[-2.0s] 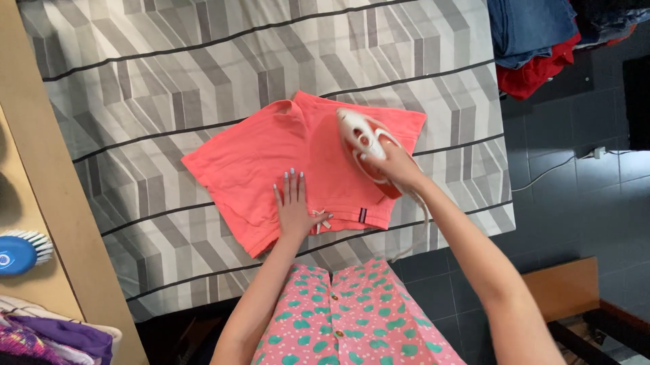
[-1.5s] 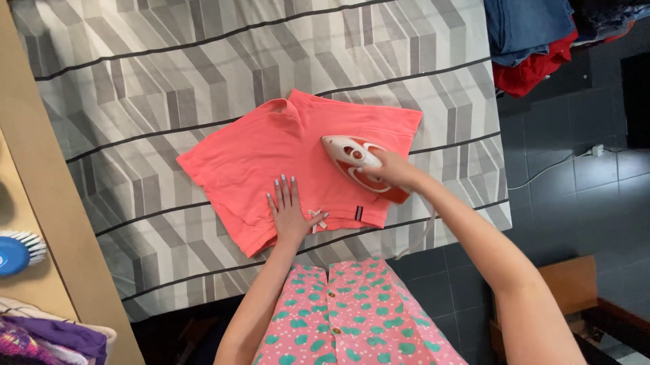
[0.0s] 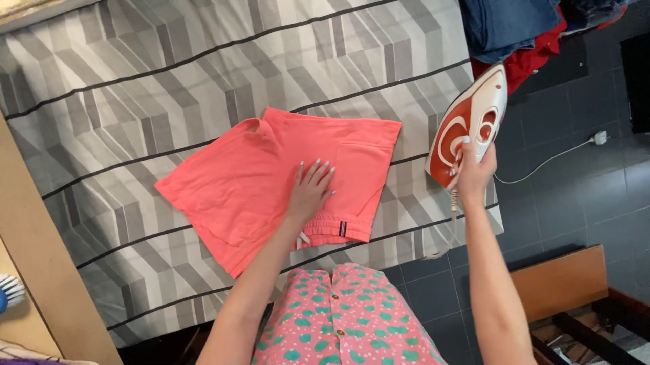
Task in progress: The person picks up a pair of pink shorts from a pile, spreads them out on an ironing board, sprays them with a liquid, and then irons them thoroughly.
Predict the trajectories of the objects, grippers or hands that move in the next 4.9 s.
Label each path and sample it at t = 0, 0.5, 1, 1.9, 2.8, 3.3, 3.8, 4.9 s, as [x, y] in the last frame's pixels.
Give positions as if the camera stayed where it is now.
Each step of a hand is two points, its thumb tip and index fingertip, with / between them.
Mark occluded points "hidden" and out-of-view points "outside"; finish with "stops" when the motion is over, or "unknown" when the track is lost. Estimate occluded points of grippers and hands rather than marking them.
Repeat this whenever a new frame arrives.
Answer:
white and red steam iron: [467, 129] [476, 165] [450, 194] [445, 202] stops
blue scrub brush with white bristles: [6, 295] [6, 295] [6, 295] [6, 295] [135, 254] [363, 205] [350, 151] [353, 133]
left hand: [333, 191]/[334, 171] [332, 193]/[329, 177] [309, 210]/[306, 205] [215, 299]/[214, 294] [210, 272]/[212, 268] [327, 246]/[332, 221] [331, 249]/[338, 223] [327, 248]/[338, 224]
right hand: [464, 139]/[469, 145] [466, 183]/[480, 174] [426, 208]/[443, 197] [275, 227]/[279, 224] [135, 277]/[112, 247] [354, 212]/[363, 191] [340, 166]/[337, 148] [342, 152]/[342, 134]

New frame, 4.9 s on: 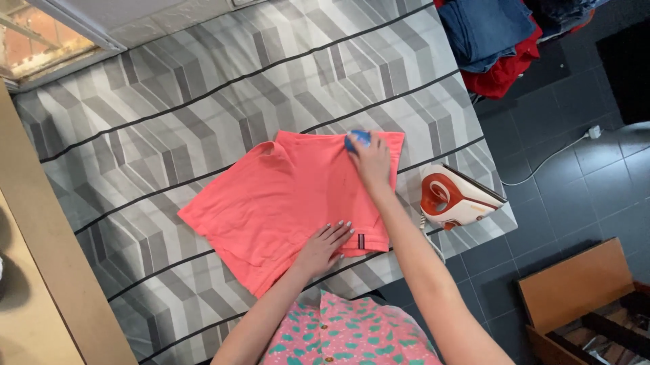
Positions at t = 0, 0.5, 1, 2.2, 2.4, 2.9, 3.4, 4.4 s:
blue scrub brush with white bristles: [357, 142] [353, 147] [354, 150] [345, 188] [351, 184] [344, 206] [339, 196] [349, 214]
left hand: [344, 256]/[353, 231] [343, 253]/[353, 232] [344, 253]/[353, 233] [353, 159]/[349, 141] [355, 158]/[349, 141] [354, 156]/[348, 139] [355, 156]/[349, 140] [354, 159]/[347, 144]
right hand: [349, 161]/[347, 144] [348, 165]/[344, 148] [348, 168]/[345, 150] [345, 202]/[344, 179] [345, 202]/[344, 179] [342, 211]/[341, 188] [336, 204]/[340, 181] [341, 223]/[344, 200]

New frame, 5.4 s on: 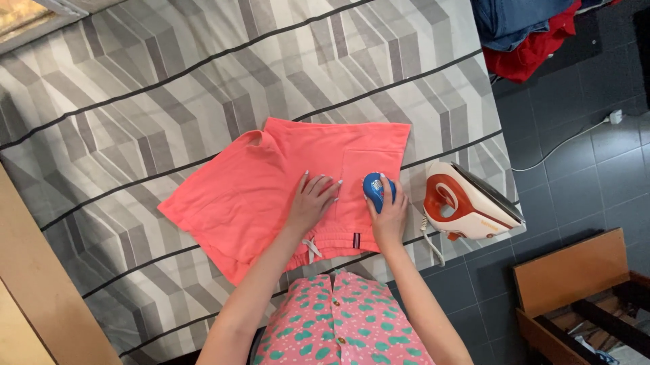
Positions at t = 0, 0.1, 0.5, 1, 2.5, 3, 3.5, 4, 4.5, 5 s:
blue scrub brush with white bristles: [377, 190] [377, 190] [377, 190] [377, 190] [358, 166] [357, 167] [357, 167] [356, 168] [356, 167] [344, 173]
left hand: [336, 197]/[340, 183] [336, 197]/[339, 184] [337, 198]/[340, 183] [338, 197]/[340, 184] [342, 204]/[339, 186] [343, 204]/[341, 186] [347, 202]/[341, 181] [351, 205]/[341, 182] [343, 210]/[337, 193] [352, 249]/[360, 228]
right hand: [367, 198]/[383, 177] [368, 198]/[383, 177] [367, 199]/[383, 177] [367, 198]/[384, 177] [350, 177]/[359, 153] [349, 177]/[359, 153] [349, 178]/[358, 154] [348, 177]/[358, 153] [349, 176]/[363, 152] [343, 186]/[339, 160]

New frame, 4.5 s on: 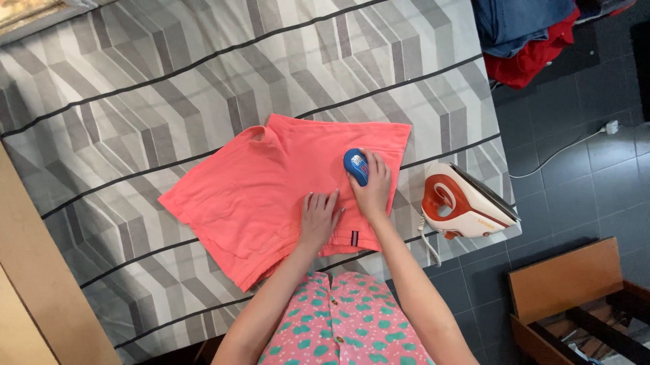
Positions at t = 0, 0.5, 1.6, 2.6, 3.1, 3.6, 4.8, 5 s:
blue scrub brush with white bristles: [356, 165] [345, 170] [350, 166] [345, 173] [357, 188] [340, 203] [348, 172] [337, 197]
left hand: [343, 208]/[337, 191] [351, 246]/[360, 225] [350, 248]/[359, 228] [351, 249]/[357, 230] [336, 168]/[340, 161] [351, 146]/[344, 136] stops
right hand: [350, 174]/[364, 150] [343, 184]/[340, 157] [346, 187]/[348, 160] [341, 189]/[340, 161] [351, 194]/[368, 170] [338, 208]/[341, 183] [336, 194]/[346, 169] [333, 207]/[337, 181]

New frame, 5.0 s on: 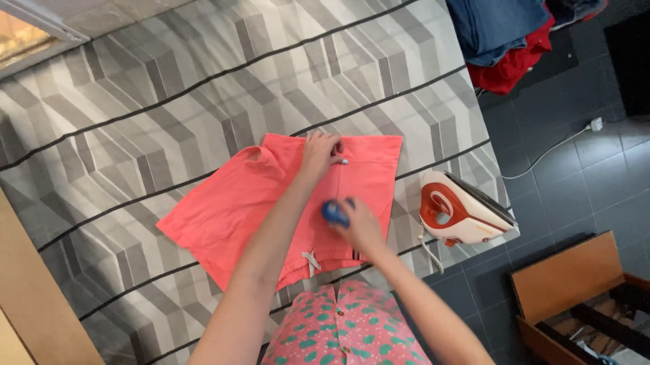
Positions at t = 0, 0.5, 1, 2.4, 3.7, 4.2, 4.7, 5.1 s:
blue scrub brush with white bristles: [336, 212] [332, 207] [348, 185] [364, 166] stops
left hand: [348, 161]/[340, 152] [348, 162]/[340, 153] [346, 161]/[339, 153] [336, 207]/[339, 193] [337, 212]/[339, 193] [338, 214]/[338, 194] [336, 216]/[338, 195] [340, 220]/[338, 195]
right hand: [333, 222]/[335, 196] [333, 215]/[337, 189] [339, 212]/[343, 184] [358, 175]/[373, 152] stops

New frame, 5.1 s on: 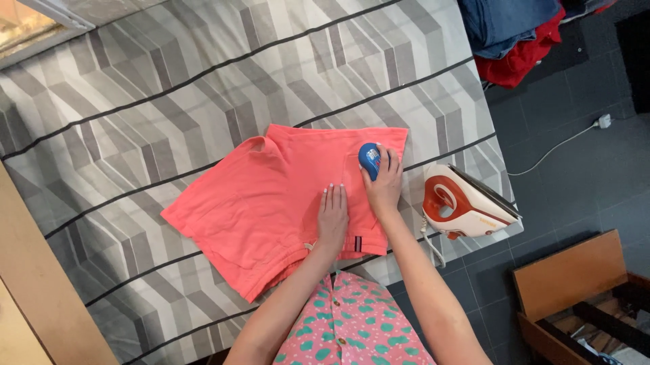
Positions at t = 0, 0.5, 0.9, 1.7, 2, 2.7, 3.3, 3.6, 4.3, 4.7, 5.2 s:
white and red steam iron: [465, 202] [465, 202] [465, 202] [465, 202] [465, 202] [465, 202] [465, 202] [465, 202] [465, 202] [460, 205] [488, 324]
blue scrub brush with white bristles: [370, 159] [369, 159] [370, 159] [350, 150] [345, 181] [299, 214] [29, 313] [24, 302] [7, 323] stops
left hand: [343, 212]/[342, 187] [340, 204]/[343, 186] [334, 212]/[339, 195] [354, 253]/[359, 229] [354, 253]/[358, 229] [286, 272]/[291, 258] [203, 361]/[201, 344] outside/[196, 350] [221, 304]/[225, 291] [261, 291]/[253, 265] [372, 300]/[374, 276]
right hand: [362, 167]/[379, 145] [362, 168]/[379, 146] [363, 168]/[379, 146] [344, 170]/[341, 146] [341, 194]/[335, 173] [283, 233]/[287, 205] outside outside [354, 239]/[363, 228] [433, 211]/[447, 208] [505, 289]/[492, 299]

